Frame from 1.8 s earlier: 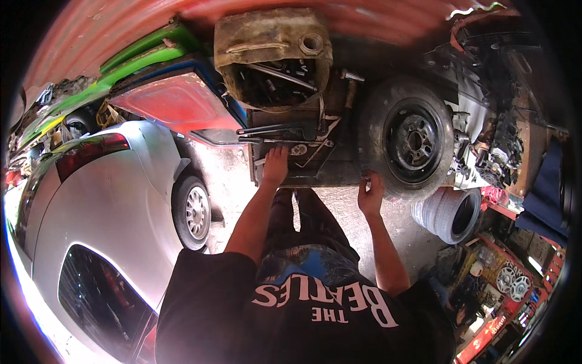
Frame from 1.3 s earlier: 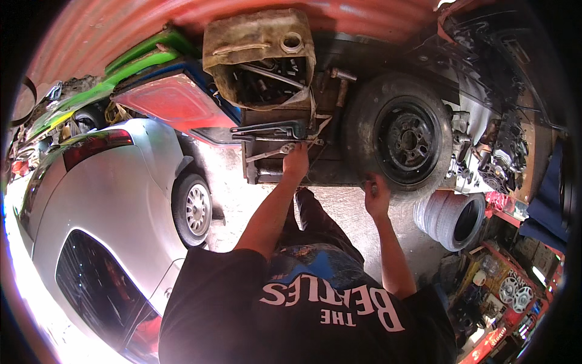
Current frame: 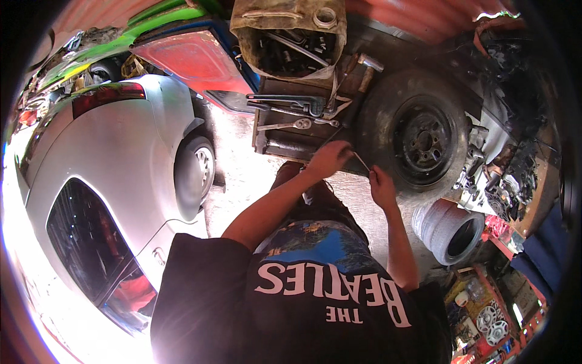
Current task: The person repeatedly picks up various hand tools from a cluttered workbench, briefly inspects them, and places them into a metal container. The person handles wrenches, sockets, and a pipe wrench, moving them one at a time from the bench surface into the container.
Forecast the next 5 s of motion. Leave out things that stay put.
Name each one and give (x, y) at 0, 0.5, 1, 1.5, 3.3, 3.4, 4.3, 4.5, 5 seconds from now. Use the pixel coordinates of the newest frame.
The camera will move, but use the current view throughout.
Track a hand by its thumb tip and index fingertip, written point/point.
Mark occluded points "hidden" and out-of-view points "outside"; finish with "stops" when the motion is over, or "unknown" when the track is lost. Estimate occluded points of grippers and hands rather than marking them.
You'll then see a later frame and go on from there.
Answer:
L-shaped hex key: (360, 161) (387, 176) (379, 170) (375, 172) hidden hidden hidden hidden hidden
short silver ratchet: (286, 126) (286, 126) (286, 126) (286, 126) (281, 140) (283, 141) (338, 146) (344, 150) (341, 146)
left hand: (348, 156)/(345, 147) (328, 145)/(326, 143) (328, 129)/(330, 123) (337, 140)/(340, 131) (294, 148)/(296, 138) (296, 148)/(297, 139) (314, 143)/(315, 133) (270, 142)/(259, 123) (263, 143)/(256, 132)
right hand: (371, 172)/(371, 170) (393, 190)/(390, 192) (387, 185)/(386, 182) (384, 188)/(382, 190) (348, 163)/(348, 159) (349, 172)/(349, 168) (338, 130)/(331, 132) (340, 134)/(337, 138) (340, 145)/(342, 143)

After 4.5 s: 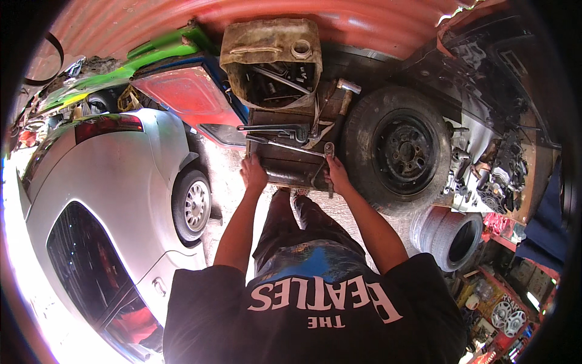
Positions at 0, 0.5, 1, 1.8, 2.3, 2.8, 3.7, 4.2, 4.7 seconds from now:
short sledge hammer: (270, 174) (270, 171) (273, 159) (277, 158) (270, 157) stops
left hand: (263, 170)/(252, 152) (257, 171)/(249, 161) (275, 162)/(256, 145) (284, 167)/(256, 148) (288, 168)/(258, 150) (285, 169)/(257, 149) (281, 136)/(280, 123) (281, 133)/(285, 120) (288, 128)/(291, 119)
right hand: (327, 156)/(325, 161) (329, 167)/(331, 166) (331, 169)/(332, 169) (286, 66)/(291, 63) (287, 57)/(289, 51) (307, 110)/(304, 111) (339, 195)/(340, 191) (339, 210)/(340, 207) (348, 220)/(349, 218)

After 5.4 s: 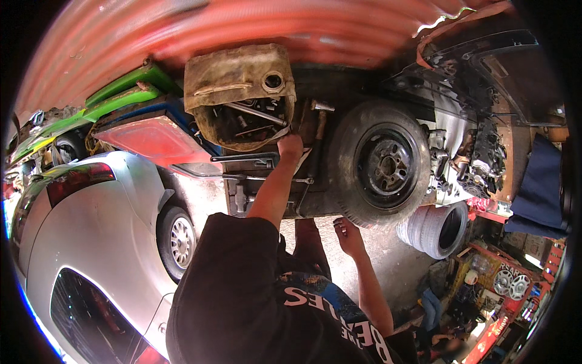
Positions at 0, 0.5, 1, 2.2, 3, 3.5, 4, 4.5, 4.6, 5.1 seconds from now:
brown wooden-handled tool: (306, 111) (317, 105) (313, 147) hidden hidden hidden hidden hidden hidden hidden
left hand: (296, 143)/(296, 144) (314, 126)/(309, 117) (298, 168)/(294, 159) (256, 185)/(247, 159) (249, 187)/(248, 164) (247, 186)/(245, 161) (251, 185)/(251, 166) (273, 186)/(275, 175) (271, 183)/(273, 175) (264, 182)/(268, 166)
right hand: (336, 225)/(336, 222) (340, 213)/(341, 207) (329, 157)/(330, 142) (265, 129)/(271, 120) (263, 115)/(264, 97) (297, 122)/(292, 115) (309, 191)/(313, 190) (301, 193)/(311, 190) (306, 193)/(312, 194) (309, 190)/(319, 183)

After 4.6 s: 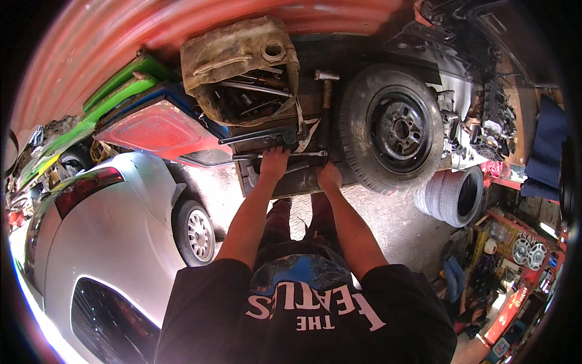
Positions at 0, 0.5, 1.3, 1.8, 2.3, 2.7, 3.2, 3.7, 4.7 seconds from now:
dark pipe wrench: (260, 136) (260, 136) (256, 137) (248, 141) (244, 139) stops
chrome-headed hammer with long handle: (326, 97) (326, 98) (321, 76) stops
silver locking pliers: (306, 130) (306, 130) (306, 130) (306, 130) (306, 130) (301, 134) (303, 132) (315, 133) (289, 165)
dark steel tire iron: (320, 180) (320, 176) (318, 167) stops
left hand: (284, 160)/(285, 152) (276, 159)/(278, 142) (270, 142)/(268, 131) (261, 147)/(262, 127) (260, 150)/(259, 124) (262, 148)/(255, 129) (261, 146)/(254, 131) (265, 144)/(256, 129) (302, 148)/(304, 138)
right hand: (320, 167)/(327, 168) (323, 162)/(333, 155) (321, 102)/(329, 93) (315, 130)/(310, 119) (306, 136)/(297, 131) (304, 129)/(308, 117) (302, 125)/(310, 115) (314, 129)/(320, 127) (316, 146)/(324, 129)

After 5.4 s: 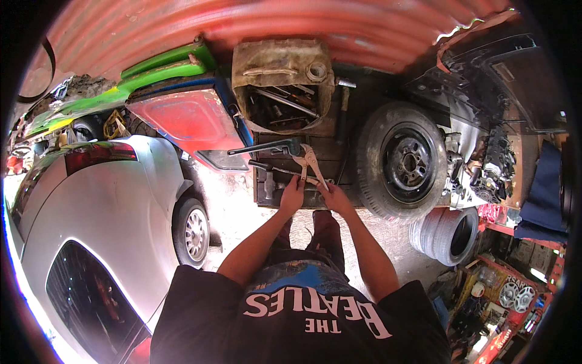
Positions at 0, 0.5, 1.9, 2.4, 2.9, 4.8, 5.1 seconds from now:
dark steel tire iron: (342, 169) (342, 169) (342, 169) (342, 169) (342, 169) (330, 193) (326, 165)
left hand: (303, 180)/(300, 177) (304, 178)/(302, 171) (284, 137)/(274, 125) (280, 138)/(270, 127) (279, 135)/(270, 119) (319, 162)/(318, 161) (273, 132)/(264, 124)
right hand: (319, 186)/(320, 188) (306, 195)/(309, 185) (279, 89)/(285, 70) (276, 82)/(281, 68) (312, 127)/(308, 116) (327, 186)/(322, 195) (329, 165)/(326, 177)

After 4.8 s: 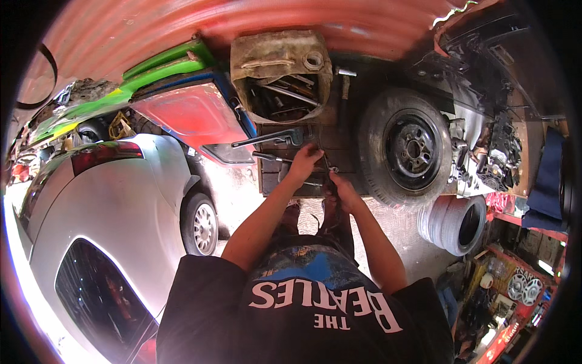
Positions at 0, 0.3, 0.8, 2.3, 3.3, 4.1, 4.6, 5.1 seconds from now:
long chrome ratchet with black grip: (287, 161) (287, 161) (287, 161) (287, 161) (287, 161) (287, 161) (298, 160) (312, 165)
dark steel tire iron: (332, 177) (328, 151) (281, 81) hidden hidden hidden hidden hidden
left hand: (322, 149)/(321, 148) (275, 121)/(265, 114) (273, 120)/(268, 111) (270, 123)/(265, 111) (270, 123)/(266, 109) (293, 184)/(284, 176) (274, 160)/(275, 154) (280, 154)/(281, 144)
right hand: (331, 172)/(326, 181) (332, 151)/(329, 164) (289, 92)/(293, 94) (288, 76)/(289, 71) (322, 129)/(322, 123) (319, 183)/(321, 170) (321, 188)/(324, 177) (323, 191)/(325, 180)

